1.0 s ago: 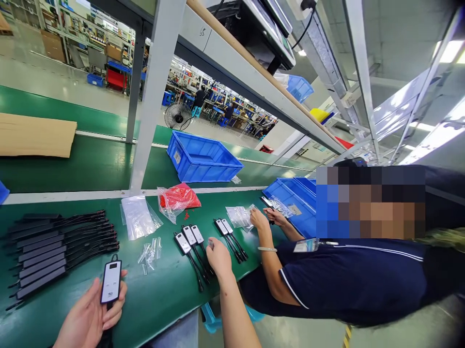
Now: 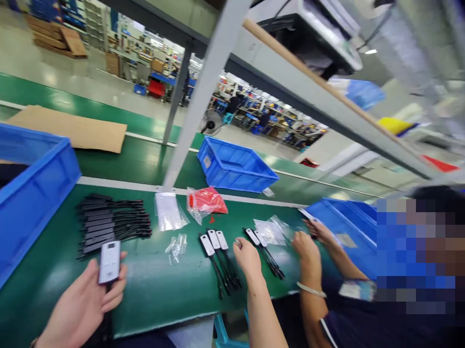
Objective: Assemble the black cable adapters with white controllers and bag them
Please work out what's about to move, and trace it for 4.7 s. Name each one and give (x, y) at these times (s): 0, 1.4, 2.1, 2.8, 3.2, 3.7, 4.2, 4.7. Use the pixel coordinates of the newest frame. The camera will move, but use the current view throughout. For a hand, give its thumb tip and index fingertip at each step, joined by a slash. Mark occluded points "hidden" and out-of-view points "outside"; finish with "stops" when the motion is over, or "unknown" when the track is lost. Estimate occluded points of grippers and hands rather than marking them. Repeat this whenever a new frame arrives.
black cable adapter with white controller: (110, 262) (129, 281) (131, 279) (127, 275) (130, 279) (120, 271) (142, 264) (156, 263)
green-handled tool: hidden hidden hidden hidden hidden hidden (151, 324) (164, 323)
left hand: (105, 263)/(126, 255) (124, 276)/(139, 279) (126, 275)/(138, 281) (124, 271)/(136, 276) (126, 274)/(140, 271) (119, 269)/(134, 265) (131, 268)/(142, 256) (130, 269)/(146, 257)
right hand: (236, 245)/(234, 242) (147, 262)/(146, 272) (145, 260)/(149, 275) (147, 271)/(150, 280) (142, 267)/(142, 272) (174, 250)/(176, 249) (145, 280)/(139, 276) (163, 276)/(158, 278)

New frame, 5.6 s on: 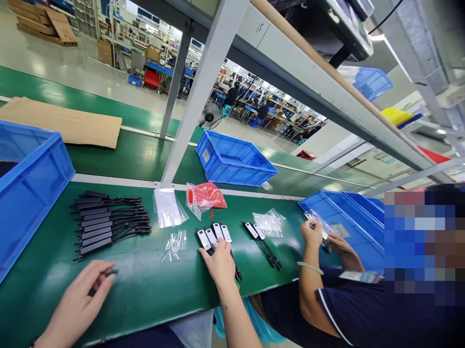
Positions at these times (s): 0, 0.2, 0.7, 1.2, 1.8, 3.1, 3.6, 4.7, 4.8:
black cable adapter with white controller: (96, 246) (96, 246) (91, 260) (95, 270) (114, 284) (111, 276) (116, 267) (203, 238) (205, 237)
green-handled tool: hidden hidden (164, 252) hidden hidden hidden hidden (232, 279) (236, 280)
left hand: (114, 279)/(114, 267) (90, 263)/(83, 255) (75, 272)/(76, 278) (92, 266)/(94, 248) (112, 269)/(131, 266) (113, 265)/(129, 261) (110, 263)/(133, 257) (119, 265)/(133, 258) (117, 264)/(131, 258)
right hand: (205, 248)/(217, 241) (194, 247)/(199, 242) (129, 248)/(128, 248) (127, 288)/(129, 295) (144, 266)/(141, 270) (155, 256)/(160, 273) (153, 266)/(159, 254) (202, 247)/(210, 242) (204, 247)/(213, 243)

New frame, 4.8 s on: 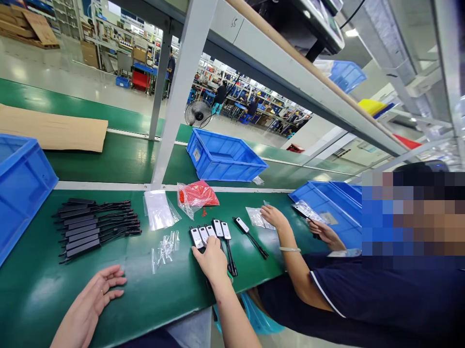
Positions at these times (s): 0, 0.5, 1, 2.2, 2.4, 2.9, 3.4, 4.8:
black cable adapter with white controller: (196, 238) (198, 239) (199, 239) (205, 246) stops
black cable adapter with white controller: (81, 248) (81, 248) (81, 248) (77, 258) (67, 276) (85, 298) (106, 298) (101, 289)
bunch of three cable adapters: (218, 228) (217, 229) (217, 230) (227, 238) stops
green-handled tool: (230, 278) hidden hidden hidden hidden hidden hidden (199, 264)
left hand: (104, 275)/(119, 266) (164, 301)/(172, 287) (200, 243)/(190, 233) (108, 288)/(116, 281) (78, 281)/(93, 272) (87, 282)/(110, 282) (107, 286)/(123, 279) (104, 279)/(120, 280)
right hand: (197, 248)/(206, 242) (220, 224)/(232, 218) (217, 226)/(220, 217) (117, 245)/(114, 246) (113, 262)/(109, 260) (127, 277)/(124, 279) (132, 269)/(134, 280) (158, 252)/(164, 260)

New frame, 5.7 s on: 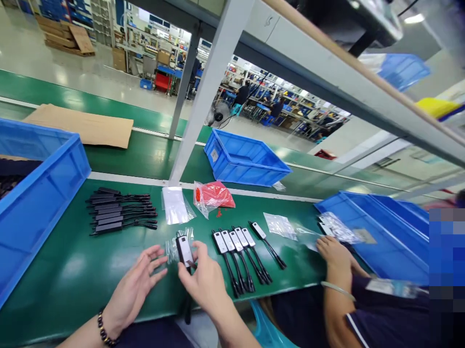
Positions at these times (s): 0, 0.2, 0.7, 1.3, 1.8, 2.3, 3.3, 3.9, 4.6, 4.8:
black cable adapter with white controller: (185, 251) (212, 244) stops
black cable adapter with white controller: (108, 227) (108, 227) (108, 227) (108, 231) (108, 250) (147, 274) (149, 276) (135, 262) (152, 257) (191, 245)
green-handled tool: (242, 279) (249, 284) (247, 284) (160, 230) (178, 279) hidden hidden (214, 267) (228, 276) (233, 279)
left hand: (149, 255)/(161, 247) (140, 253)/(145, 246) (104, 239)/(97, 228) (102, 250)/(108, 247) (108, 248)/(123, 244) (142, 265)/(155, 279) (144, 268)/(155, 278) (132, 258)/(146, 260) (145, 257)/(161, 250) (146, 260)/(161, 251)
right hand: (186, 264)/(192, 246) (211, 254)/(216, 243) (210, 250)/(217, 242) (133, 227)/(134, 228) (120, 308)/(129, 285) (166, 259)/(167, 269) (161, 257)/(167, 273) (180, 241)/(185, 241) (159, 278)/(160, 281) (193, 266)/(194, 276)

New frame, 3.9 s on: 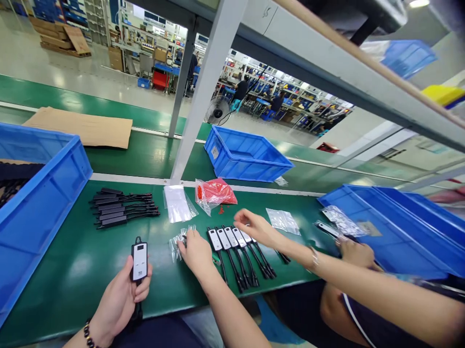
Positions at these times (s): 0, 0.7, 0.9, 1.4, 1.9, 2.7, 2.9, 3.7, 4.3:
black cable adapter with white controller: (139, 261) (156, 255) (194, 242) (207, 239) (207, 239) (213, 238) stops
green-handled tool: (217, 263) (232, 272) (237, 274) (248, 281) (243, 277) hidden hidden hidden hidden
left hand: (137, 257)/(151, 258) (149, 256)/(165, 249) (150, 258)/(164, 250) (146, 257)/(148, 244) (150, 252)/(151, 241) (161, 273)/(164, 265) stops
right hand: (183, 239)/(188, 239) (164, 276)/(164, 279) (196, 263)/(198, 273) (211, 250)/(215, 255) (206, 245)/(216, 240) (175, 246)/(190, 236) (172, 248)/(183, 239) (178, 245)/(184, 239) (197, 229)/(194, 229)

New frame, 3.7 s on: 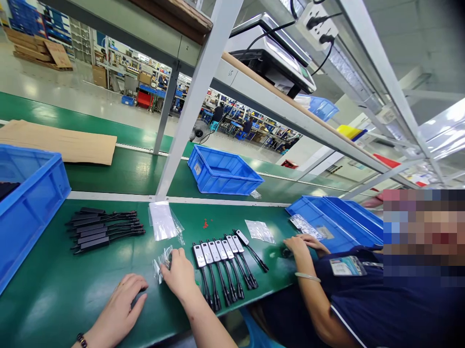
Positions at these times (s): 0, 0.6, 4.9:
right hand: (165, 265)/(171, 258) (184, 247)/(181, 247) (138, 285)/(140, 275)

